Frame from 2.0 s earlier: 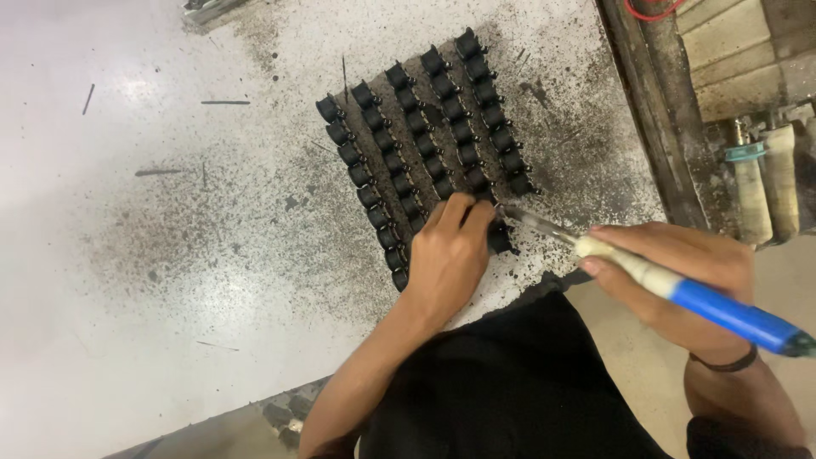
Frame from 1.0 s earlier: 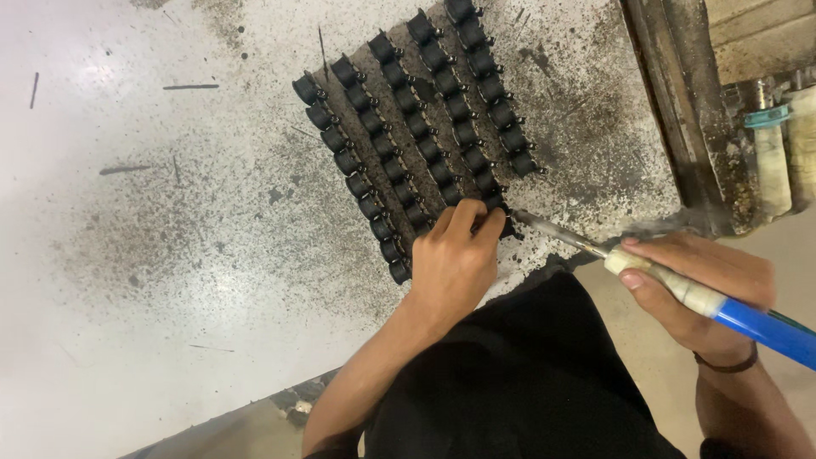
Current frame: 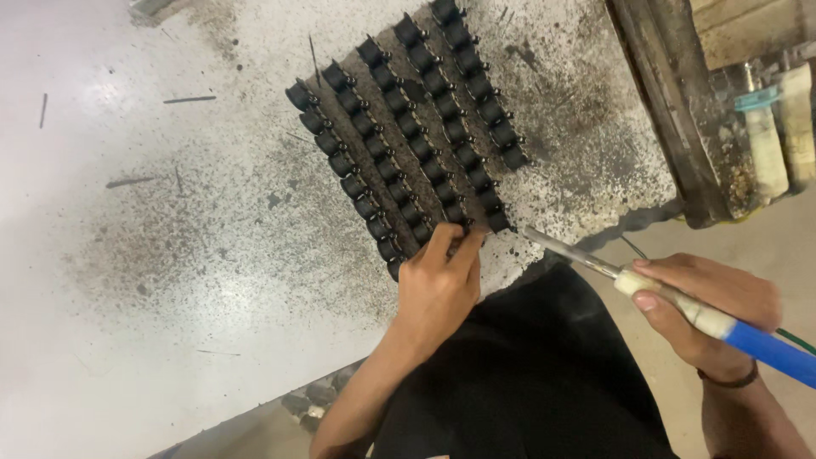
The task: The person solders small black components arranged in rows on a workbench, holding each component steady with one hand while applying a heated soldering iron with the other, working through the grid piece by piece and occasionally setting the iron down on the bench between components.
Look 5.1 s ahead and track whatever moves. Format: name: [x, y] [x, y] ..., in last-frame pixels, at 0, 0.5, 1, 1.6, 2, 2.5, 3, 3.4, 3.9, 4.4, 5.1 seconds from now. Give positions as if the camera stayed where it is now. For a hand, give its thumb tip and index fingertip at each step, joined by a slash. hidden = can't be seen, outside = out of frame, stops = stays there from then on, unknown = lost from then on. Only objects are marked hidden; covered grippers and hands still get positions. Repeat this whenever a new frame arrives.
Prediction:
blue-handled soldering iron: [695, 312] [688, 319] [659, 330] [664, 328] [660, 331] [650, 334] [624, 341] [665, 294] [643, 297] [607, 309] [646, 265]
thin solder wire: [491, 231] hidden hidden [474, 245] [480, 244] [478, 245] [477, 238] [476, 232] [475, 225] [473, 217] [470, 206]
left hand: [472, 248]/[484, 228] [494, 257]/[505, 233] [504, 250]/[510, 231] [458, 260]/[461, 241] [469, 260]/[472, 244] [470, 264]/[470, 249] [475, 265]/[477, 249] [439, 266]/[440, 244] [463, 246]/[466, 225] [473, 235]/[469, 219] [454, 229]/[457, 207]
right hand: [635, 286]/[644, 259] [626, 292]/[636, 265] [595, 305]/[607, 273] [609, 305]/[613, 278] [603, 303]/[609, 274] [597, 309]/[604, 280] [569, 313]/[577, 285] [608, 272]/[612, 247] [587, 272]/[595, 244] [563, 299]/[573, 263] [592, 246]/[601, 225]

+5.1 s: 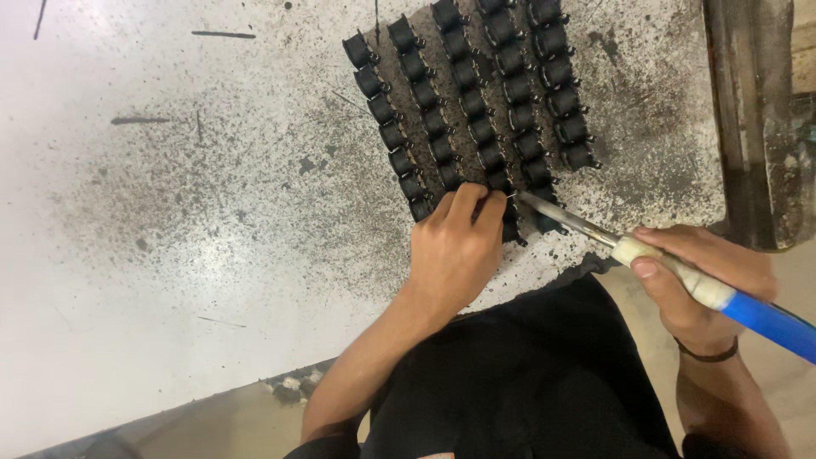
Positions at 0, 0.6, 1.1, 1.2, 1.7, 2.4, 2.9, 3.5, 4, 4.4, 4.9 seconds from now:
blue-handled soldering iron: [691, 280] [691, 283] [683, 281] [678, 278] [717, 240] [670, 243] [674, 228] [665, 185] [642, 190] [695, 152] [657, 142]
thin solder wire: [510, 196] [515, 192] [510, 191] [509, 190] [503, 188] [504, 163] [499, 148] [493, 130] [489, 119] [485, 110] [481, 99]
left hand: [489, 218]/[497, 195] [498, 214]/[505, 195] [506, 214]/[508, 196] [505, 214]/[507, 196] [480, 205]/[481, 189] [486, 181]/[493, 167] [488, 165]/[486, 156] [471, 149]/[479, 132] [476, 146]/[483, 132] [453, 134]/[463, 125] [461, 120]/[469, 104]
right hand: [636, 254]/[646, 233] [625, 251]/[639, 226] [622, 252]/[636, 223] [612, 247]/[628, 219] [653, 215]/[657, 195] [610, 222]/[622, 194] [614, 212]/[626, 179] [620, 169]/[628, 142] [579, 174]/[593, 141] [638, 133]/[641, 106] [609, 131]/[617, 103]

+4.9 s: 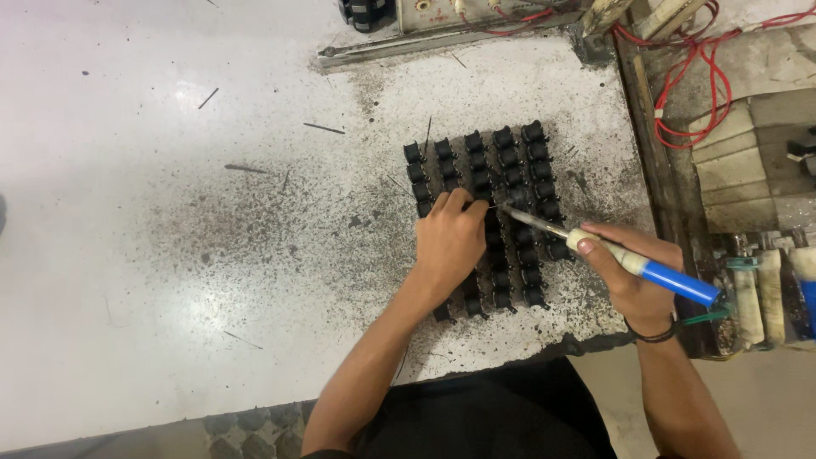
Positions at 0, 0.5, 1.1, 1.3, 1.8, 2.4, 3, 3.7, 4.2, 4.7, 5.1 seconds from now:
blue-handled soldering iron: [618, 255] [605, 247] [629, 245] [632, 274] [627, 264] [618, 190] [625, 231] [607, 208] [626, 206] [619, 209] [612, 200]
thin solder wire: [492, 207] hidden hidden hidden [501, 226] [495, 207] [489, 187] hidden hidden [489, 169] [488, 161]
left hand: [475, 219]/[483, 209] [479, 223]/[485, 215] [477, 212]/[475, 213] [466, 234]/[477, 220] [485, 239]/[491, 229] [477, 227]/[481, 217] [466, 195]/[478, 183] [476, 200]/[482, 194] [469, 198]/[477, 182] [468, 179]/[479, 168] [477, 189]/[483, 181]
right hand: [584, 242]/[589, 224] [566, 231]/[574, 213] [583, 232]/[590, 210] [592, 256]/[596, 235] [586, 249]/[591, 229] [581, 191]/[582, 194] [586, 217]/[591, 200] [565, 192]/[573, 181] [582, 194]/[587, 180] [581, 198]/[585, 182] [571, 185]/[578, 174]

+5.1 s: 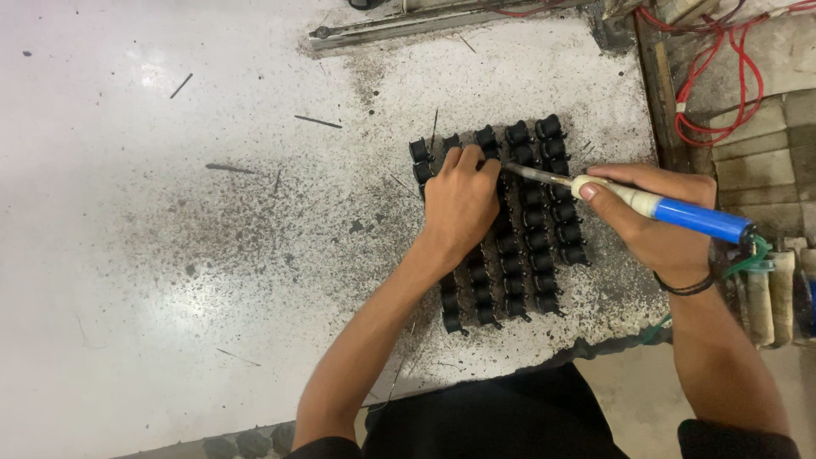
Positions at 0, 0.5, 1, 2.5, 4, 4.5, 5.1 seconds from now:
blue-handled soldering iron: [631, 200] [628, 195] [641, 186] [622, 169] outside hidden hidden
cream soldering iron with teal collar: [759, 280] [759, 280] [759, 280] [759, 280] [731, 344] [548, 289] [600, 393]
thin solder wire: [495, 154] [494, 144] [493, 132] hidden [559, 361] [523, 341] [484, 320]
left hand: [481, 183]/[488, 175] [487, 178]/[494, 165] [466, 152]/[483, 125] [481, 160]/[491, 141] [547, 358]/[560, 356] [552, 315]/[563, 306] [455, 327]/[472, 312]
right hand: [588, 184]/[595, 172] [583, 179]/[589, 162] [602, 175]/[608, 159] [577, 158]/[589, 145] [722, 350]/[751, 346] [525, 388]/[530, 393] [587, 390]/[592, 363]

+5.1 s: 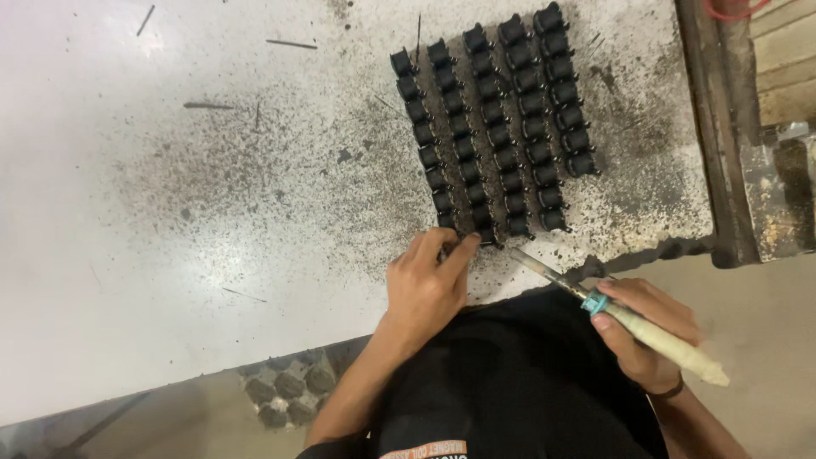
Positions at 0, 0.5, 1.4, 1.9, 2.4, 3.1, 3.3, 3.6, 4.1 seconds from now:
cream soldering iron with teal collar: [615, 314] [606, 313] [616, 291] [576, 297] [614, 261] [581, 259] [599, 248] [606, 233] [585, 232]
thin solder wire: [486, 246] [498, 250] [497, 227] [492, 215] [488, 203] [484, 183] [483, 178] [481, 168] [499, 180]
left hand: [456, 256]/[472, 238] [476, 267]/[490, 247] [473, 253]/[485, 223] [485, 252]/[498, 224] [462, 232]/[477, 193] [484, 234]/[495, 203] [473, 236]/[485, 202] [449, 202]/[467, 167] [476, 210]/[488, 185]
right hand: [599, 311]/[605, 284] [595, 309]/[601, 283] [606, 288]/[615, 266] [570, 298]/[581, 276] [608, 261]/[612, 239] [569, 256]/[581, 229] [589, 247]/[598, 223] [602, 228]/[606, 209] [577, 228]/[585, 208]

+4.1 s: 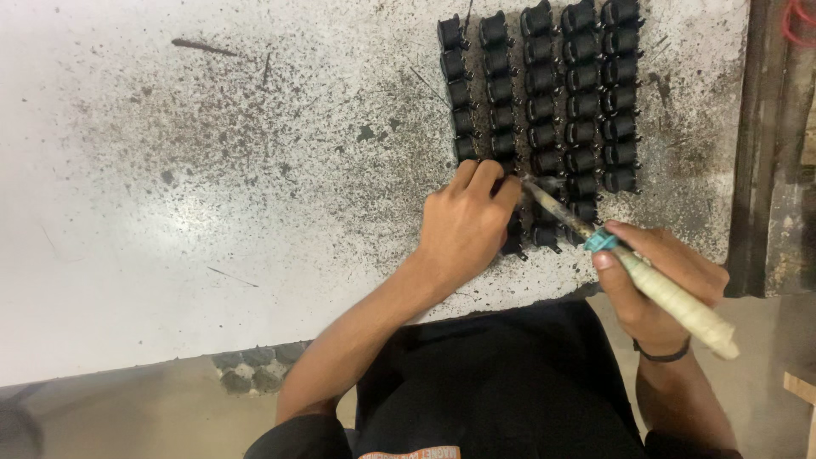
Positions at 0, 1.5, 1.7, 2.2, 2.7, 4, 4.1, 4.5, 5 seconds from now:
cream soldering iron with teal collar: [620, 256] [641, 207] [633, 197] [595, 196] [638, 160] [643, 121] [643, 120] [630, 110] [648, 84]
thin solder wire: [523, 180] [517, 104] [511, 123] [509, 104] [508, 84] [512, 70] [515, 71] [512, 45] [506, 6]
left hand: [492, 208]/[510, 183] [472, 143]/[496, 115] [477, 144]/[502, 114] [493, 155]/[513, 125] [473, 105]/[498, 74] [478, 85]/[492, 76] [483, 85]/[494, 78] [494, 88]/[510, 65] [460, 23]/outside
right hand: [601, 245]/[611, 224] [630, 195]/[631, 178] [619, 189]/[624, 173] [577, 199]/[596, 166] [627, 155]/[631, 138] [628, 114]/[633, 88] [628, 110]/[632, 90] [606, 103]/[619, 81] [632, 77]/[638, 50]

